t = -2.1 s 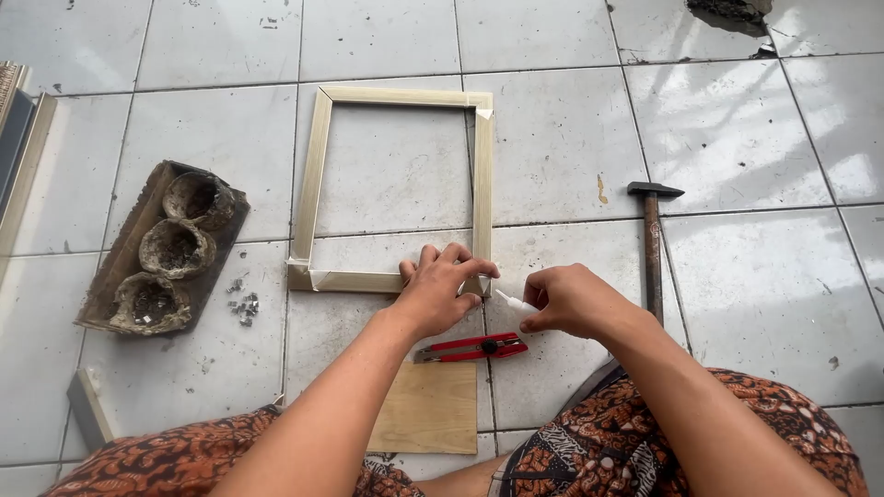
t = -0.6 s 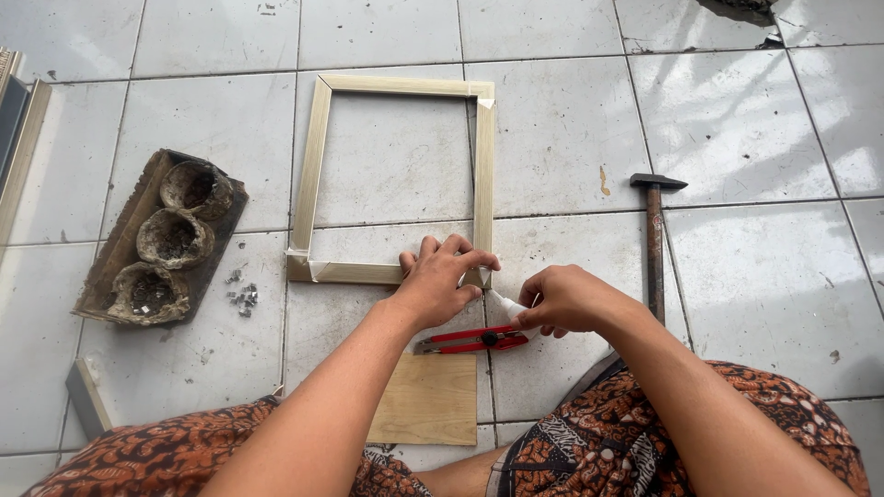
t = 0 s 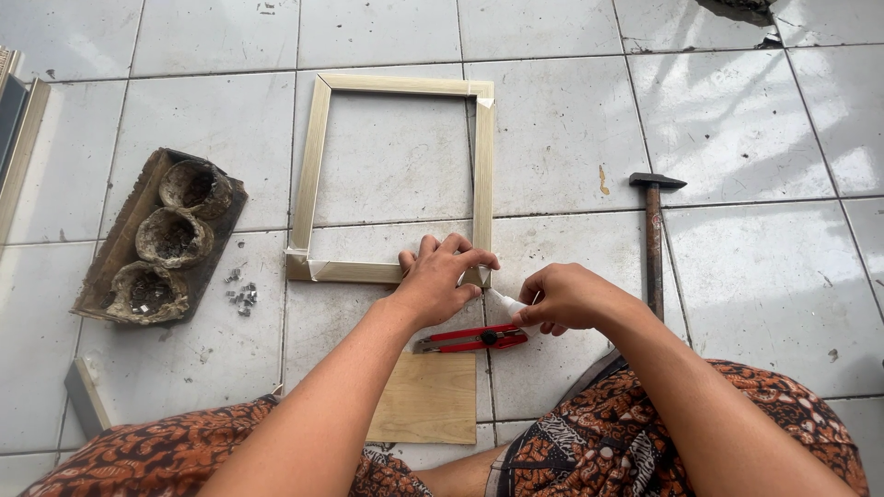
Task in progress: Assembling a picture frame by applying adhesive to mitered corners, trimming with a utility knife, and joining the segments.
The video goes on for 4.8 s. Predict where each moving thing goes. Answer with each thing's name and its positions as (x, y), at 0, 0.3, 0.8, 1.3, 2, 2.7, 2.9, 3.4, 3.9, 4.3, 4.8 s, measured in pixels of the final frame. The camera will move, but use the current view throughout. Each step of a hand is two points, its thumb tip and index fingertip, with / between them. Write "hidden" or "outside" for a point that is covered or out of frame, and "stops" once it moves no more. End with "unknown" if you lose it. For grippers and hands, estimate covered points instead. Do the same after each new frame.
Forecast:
small white glue bottle: (511, 305) (511, 306) (511, 305) (564, 247) stops
red utility knife: (472, 340) (472, 340) (472, 340) (472, 340) (472, 340) (517, 324) (502, 314) (471, 313) stops
left hand: (476, 289)/(492, 267) (476, 290)/(490, 269) (475, 289)/(491, 268) (478, 293)/(494, 271) (478, 288)/(495, 268) (480, 268)/(493, 248) stops
right hand: (524, 321)/(531, 308) (523, 322)/(530, 309) (523, 322)/(530, 308) (561, 264)/(570, 248) (581, 287)/(586, 273) (501, 350)/(514, 353) (480, 323)/(483, 316) (467, 312)/(465, 313) (464, 307)/(455, 309) stops

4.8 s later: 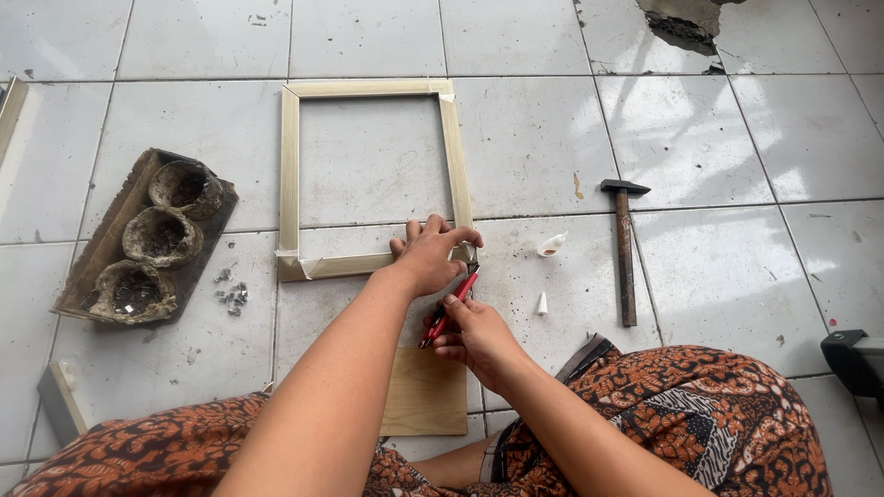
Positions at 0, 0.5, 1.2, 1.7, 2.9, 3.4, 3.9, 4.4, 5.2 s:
light wooden picture frame: (373, 177) (376, 178) (373, 183) (383, 215) (378, 179) (380, 183) (398, 181) (392, 169) (420, 146)
red utility knife: (452, 305) (496, 344) (478, 368) (496, 360) stops
left hand: (462, 265)/(476, 246) (460, 272)/(473, 254) (475, 293)/(466, 270) (399, 194)/(404, 249) (425, 298)/(401, 264) (427, 301)/(406, 270) (397, 282)/(379, 259) (387, 234)/(366, 205) (441, 248)/(420, 226)
right hand: (450, 297)/(440, 309) (524, 353)/(506, 352) (497, 357)/(486, 339) (502, 322)/(511, 327) (471, 258)/(478, 254) (473, 267)/(470, 262) (473, 253)/(473, 249) (444, 257)/(439, 225) (482, 127)/(482, 112)

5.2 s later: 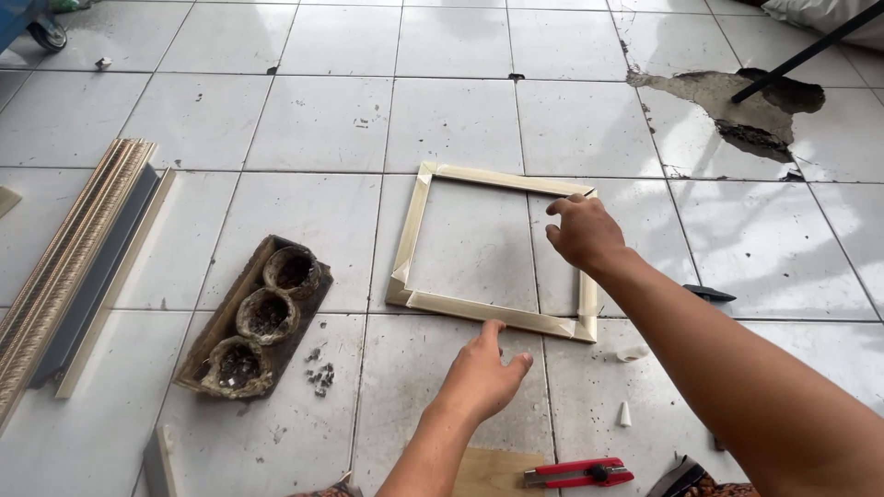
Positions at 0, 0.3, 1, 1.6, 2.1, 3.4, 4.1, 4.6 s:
light wooden picture frame: (497, 251) (493, 253) (460, 262) (461, 282) (468, 281) stops
left hand: (521, 358)/(496, 329) (516, 335)/(487, 326) (425, 292)/(395, 297) (487, 399)/(455, 357) (469, 394)/(443, 353) (511, 384)/(522, 375) (513, 368)/(511, 367) (511, 381)/(511, 362)
right hand: (554, 230)/(553, 215) (563, 215)/(560, 181) (568, 277)/(560, 272) (586, 340)/(583, 316) (552, 356)/(546, 347) (554, 385)/(555, 405) (560, 379)/(565, 402) (556, 385)/(561, 399)

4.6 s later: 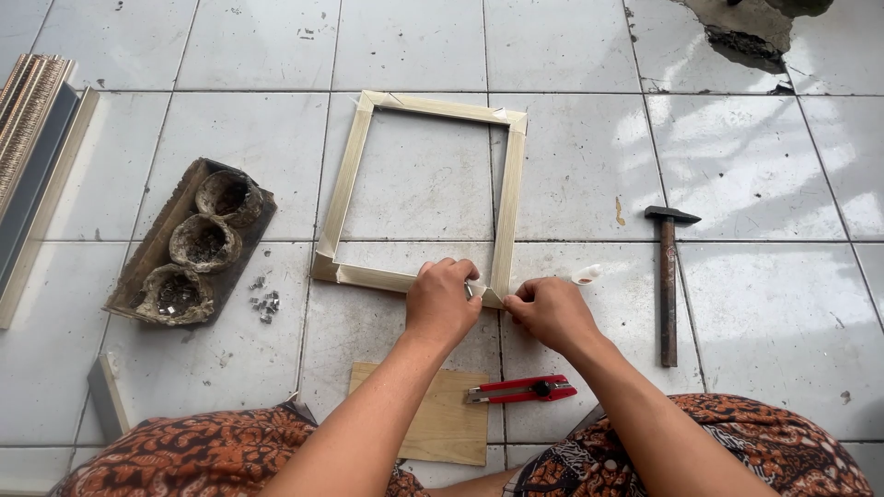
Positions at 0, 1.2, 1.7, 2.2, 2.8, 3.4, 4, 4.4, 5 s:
left hand: (470, 298)/(471, 280) (470, 304)/(473, 284) (470, 304)/(471, 283) (469, 304)/(472, 284) (469, 303)/(473, 284) (468, 303)/(471, 283) (468, 303)/(472, 285) (470, 304)/(492, 283) (468, 299)/(493, 281)
right hand: (512, 301)/(518, 314) (507, 306)/(525, 292) (511, 303)/(531, 286) (512, 303)/(526, 289) (507, 300)/(526, 287) (515, 287)/(533, 279) (515, 278)/(530, 273) (515, 277)/(528, 272) (508, 312)/(511, 292)

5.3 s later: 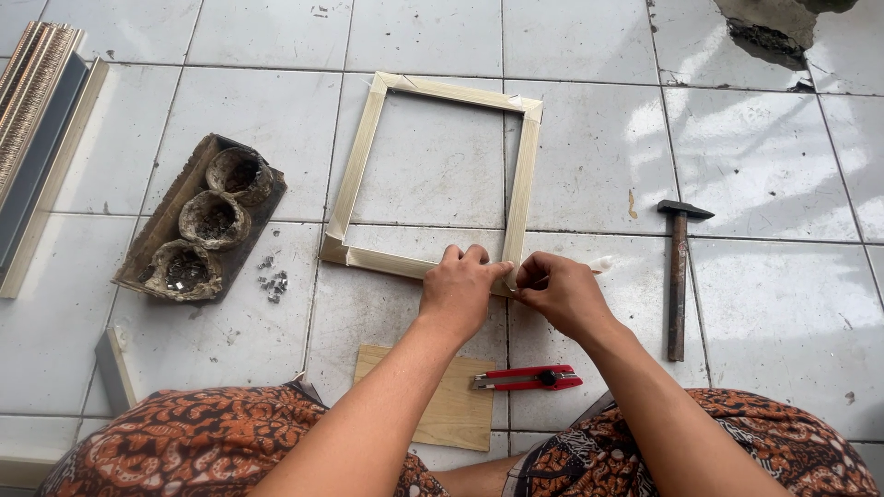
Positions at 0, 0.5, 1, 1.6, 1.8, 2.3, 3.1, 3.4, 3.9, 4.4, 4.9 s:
left hand: (476, 285)/(503, 271) (479, 290)/(500, 267) (479, 292)/(498, 266) (478, 289)/(488, 259) (483, 293)/(486, 272) stops
right hand: (520, 299)/(519, 287) (524, 280)/(521, 268) (517, 287)/(518, 282) (523, 276)/(528, 272) (521, 278)/(528, 284) (521, 275)/(522, 291) (519, 274)/(521, 289) (518, 274)/(521, 289) (519, 274)/(520, 289) (515, 276)/(515, 294) (512, 281)/(513, 298)

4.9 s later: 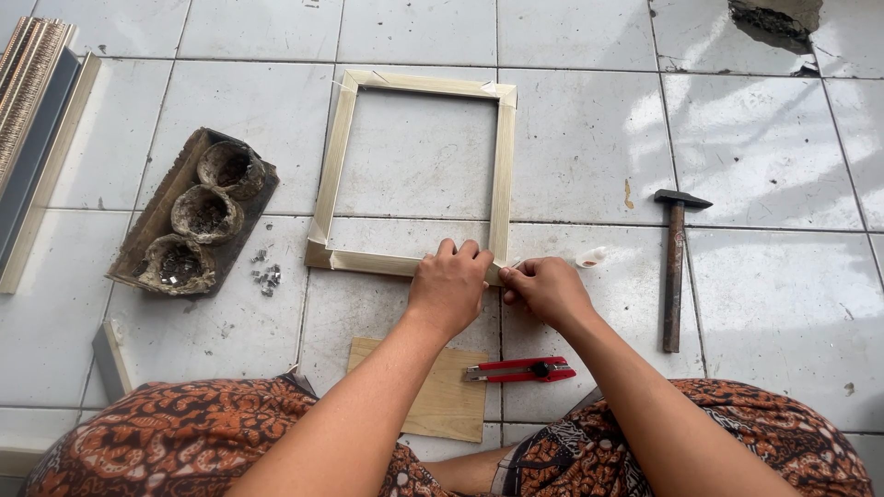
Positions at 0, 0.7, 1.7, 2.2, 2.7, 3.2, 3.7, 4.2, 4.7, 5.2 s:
small white glue bottle: (590, 257) (590, 257) (590, 257) (590, 257) (590, 257) (590, 257) (590, 257) (600, 252) (525, 311) (516, 312)
left hand: (477, 282)/(478, 263) (481, 282)/(486, 261) (479, 269)/(493, 272) stops
right hand: (508, 275)/(509, 292) (506, 276)/(508, 294) (519, 289)/(507, 295) (505, 276)/(512, 292) (518, 290)/(505, 293) (520, 295)/(509, 297) (641, 274)/(652, 286) (589, 259)/(603, 245) (528, 329)/(537, 318) (516, 323)/(530, 319)

